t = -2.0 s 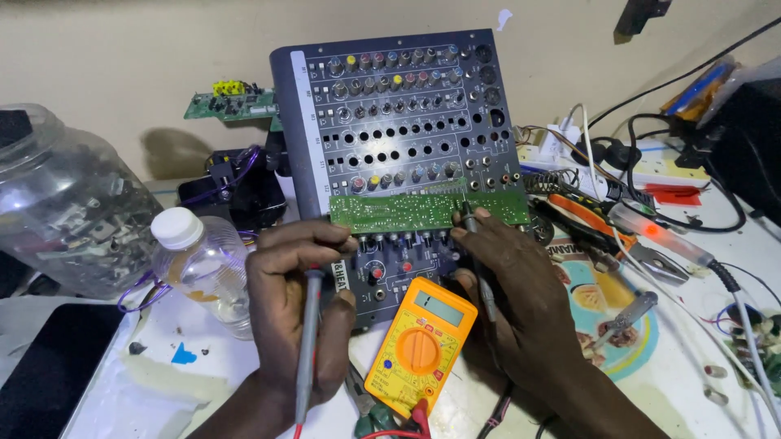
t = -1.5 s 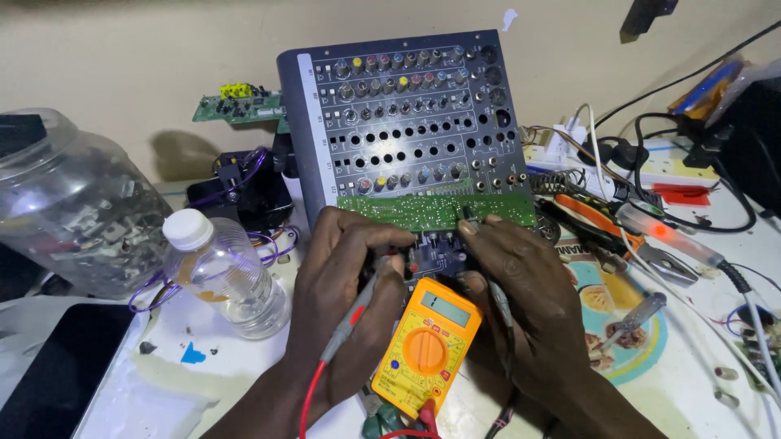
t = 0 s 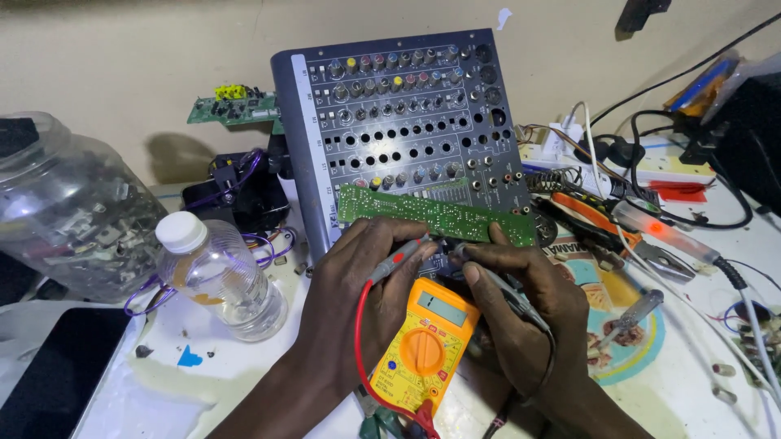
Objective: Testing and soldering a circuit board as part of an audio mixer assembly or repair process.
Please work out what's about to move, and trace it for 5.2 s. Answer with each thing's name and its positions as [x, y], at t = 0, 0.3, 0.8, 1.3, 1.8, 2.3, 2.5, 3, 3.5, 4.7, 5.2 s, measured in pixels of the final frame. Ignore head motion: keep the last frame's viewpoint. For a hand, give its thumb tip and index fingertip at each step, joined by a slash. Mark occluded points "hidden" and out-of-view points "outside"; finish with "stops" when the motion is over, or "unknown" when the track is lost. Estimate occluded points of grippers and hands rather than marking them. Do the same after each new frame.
red-lead multimeter probe: [398, 259] [406, 261] [405, 262] [405, 263] [391, 257] [397, 259] [399, 257] [398, 257] [397, 258] [518, 347] [499, 377]
black-lead multimeter probe: [503, 288] [503, 285] [502, 284] [503, 285] [503, 282] [505, 280] [505, 277] [506, 279] [506, 280] hidden [507, 319]
left hand: [429, 251]/[424, 234] [432, 251]/[426, 241] [432, 251]/[426, 239] [432, 250]/[427, 241] [422, 248]/[417, 235] [425, 247]/[420, 234] [427, 244]/[421, 236] [427, 245]/[427, 232] [428, 244]/[426, 234] [500, 349]/[513, 334] [409, 238]/[431, 198]
right hand: [471, 274]/[472, 257] [473, 269]/[472, 255] [473, 271]/[471, 255] [473, 271]/[470, 252] [475, 266]/[474, 251] [474, 265]/[474, 251] [474, 265]/[475, 251] [473, 265]/[473, 251] [472, 266]/[473, 252] [536, 326]/[495, 286] [652, 239]/[653, 203]

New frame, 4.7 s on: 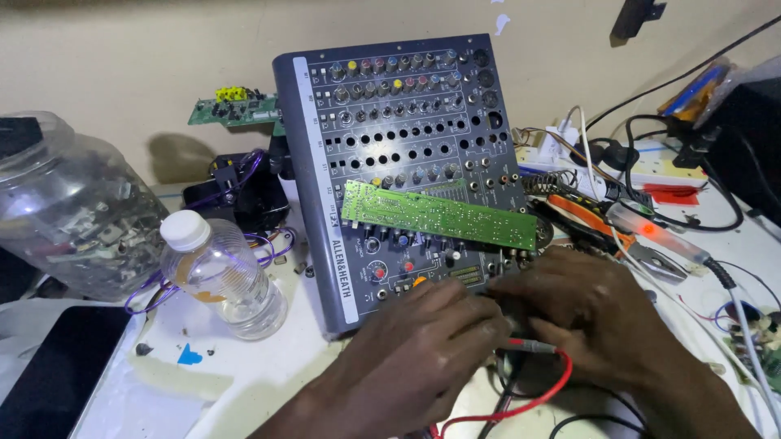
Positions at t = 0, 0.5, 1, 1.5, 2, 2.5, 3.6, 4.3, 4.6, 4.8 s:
long green circuit board: [439, 217] [441, 217] [458, 217] [504, 250] [513, 261] [524, 260] stops
red-lead multimeter probe: [512, 344] [485, 378] stops
soldering iron with glowing handle: hidden [633, 221] [629, 231] [622, 247] [655, 260] [660, 274] [647, 276] [647, 275] [642, 278] [642, 280]
left hand: [496, 347]/[508, 332] [406, 239]/[428, 200] [400, 229]/[428, 201] [463, 274]/[464, 271] [501, 319]/[487, 331] [494, 298]/[474, 260] [484, 301]/[467, 267] [485, 299]/[468, 265] stops
right hand: [531, 325]/[491, 286] [644, 240]/[645, 206] unknown

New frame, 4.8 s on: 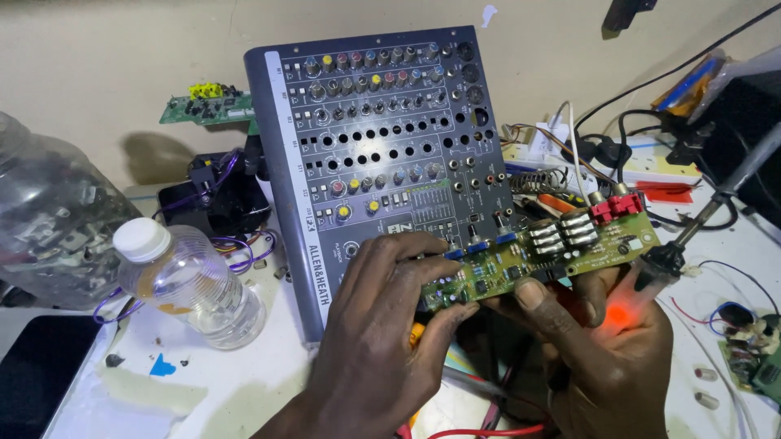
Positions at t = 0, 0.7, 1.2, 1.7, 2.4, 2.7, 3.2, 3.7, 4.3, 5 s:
long green circuit board: [510, 265] [489, 199] [358, 165] [356, 171] [367, 173] [373, 171] [373, 171] [378, 168] [360, 171] [398, 204]
soldering iron with glowing handle: [639, 287] [636, 271] [514, 273] [498, 291] [498, 295] [500, 296] [499, 298] [504, 296] [517, 270] [537, 304]
left hand: [470, 302]/[455, 263] [440, 267]/[422, 229] [350, 220]/[361, 196] [347, 222]/[362, 199] [361, 230]/[361, 204] [366, 230]/[361, 208] [368, 232]/[363, 209] [367, 225]/[370, 207] [346, 204]/[351, 179] [361, 233]/[362, 214]
right hand: [526, 291]/[591, 322] [612, 271]/[565, 304] [513, 285]/[499, 258] [497, 297]/[490, 284] [487, 301]/[483, 286] [487, 305]/[489, 292] [486, 312]/[492, 300] [487, 306]/[497, 296] [511, 286]/[521, 269] [473, 330]/[476, 314]

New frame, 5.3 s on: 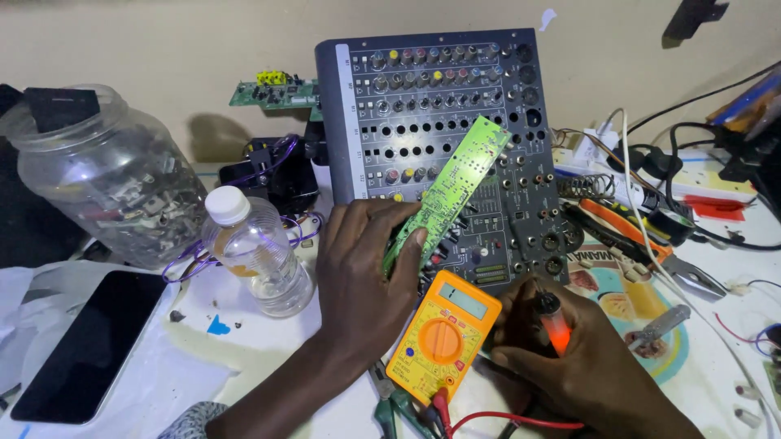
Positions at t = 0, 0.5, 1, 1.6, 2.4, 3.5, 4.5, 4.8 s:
long green circuit board: [449, 195] [444, 218] [444, 218] [444, 218] [444, 218] [444, 218] [462, 153] [473, 164]
soldering iron with glowing handle: [552, 317] [558, 303] [532, 321] [549, 303] [583, 306] [580, 311] [586, 274] [539, 286]
yellow digital multimeter: [442, 339] [455, 342] [444, 325] [416, 330] [451, 348] [442, 347] stops
green-handled needle-nose pliers: [387, 389] [367, 390] [347, 391] [354, 404] stops
left hand: [418, 230]/[418, 206] [481, 381]/[480, 282] [452, 370]/[483, 344] [481, 364]/[474, 364] [486, 334]/[488, 325] [447, 295]/[444, 290] [459, 220]/[459, 215] [455, 234]/[458, 227]
right hand: [491, 350]/[511, 307] [501, 343]/[509, 307] [492, 381]/[497, 317] [505, 323]/[498, 298] [508, 323]/[512, 323] [511, 306]/[535, 314] [509, 266]/[509, 247] [475, 277]/[488, 267]

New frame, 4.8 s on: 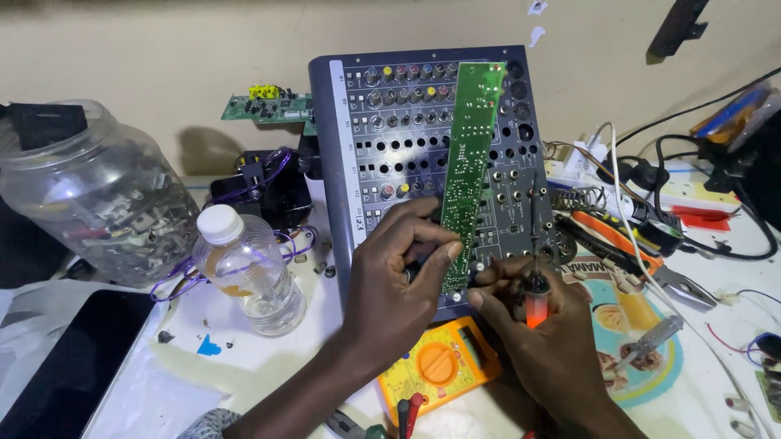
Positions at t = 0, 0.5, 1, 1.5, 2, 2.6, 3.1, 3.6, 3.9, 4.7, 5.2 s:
long green circuit board: [469, 180] [463, 180] [539, 204] [504, 204] [445, 220] [447, 243] [453, 241] stops
soldering iron with glowing handle: [536, 300] [539, 250] [590, 255] [595, 275] [527, 296] [605, 272] [595, 308] [598, 327] [594, 324] [599, 323] [603, 329]
left hand: [451, 250]/[454, 243] [437, 235]/[435, 231] [457, 245]/[458, 240] [476, 256]/[474, 251] [458, 267]/[456, 264] [454, 264]/[453, 264] [456, 263]/[450, 261] [456, 262]/[448, 262] [454, 262]/[448, 261] [459, 268]/[453, 267] [464, 267]/[458, 265]
right hand: [472, 292]/[484, 281] [459, 252]/[489, 212] [507, 260]/[567, 281] [501, 269]/[563, 279] [464, 296]/[487, 253] [534, 265]/[555, 266] [579, 322]/[602, 305] [590, 333]/[608, 321] [585, 337]/[600, 330] [596, 339]/[611, 323] [603, 344]/[614, 334]

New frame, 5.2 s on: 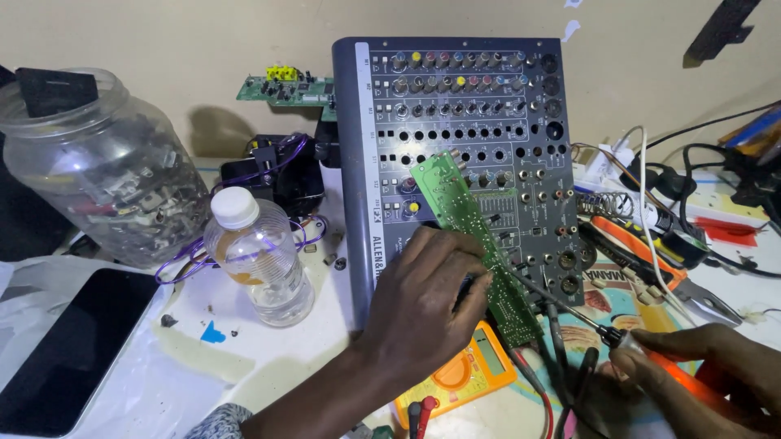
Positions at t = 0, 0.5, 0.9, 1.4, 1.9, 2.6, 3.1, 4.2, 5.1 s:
long green circuit board: [478, 248] [478, 249] [478, 248] [478, 249] [477, 248] [480, 249] [492, 226] [520, 220] [519, 233]
soldering iron with glowing handle: [627, 345] [623, 342] [624, 341] [625, 343] [619, 340] [636, 311] [592, 302] [652, 345] [619, 363]
left hand: [488, 272]/[482, 269] [487, 267]/[482, 271] [490, 268]/[484, 271] [485, 270]/[482, 274] [484, 268]/[480, 273] [471, 265]/[466, 269] [435, 312]/[427, 316] [552, 302]/[546, 269] [531, 322]/[513, 284]
right hand: [627, 361]/[638, 351] [617, 352]/[628, 343] [626, 359]/[637, 345] [616, 355]/[632, 346] [612, 351]/[623, 342] [560, 324]/[589, 331] [515, 313]/[539, 288] [540, 317]/[596, 349] [499, 351]/[544, 348]

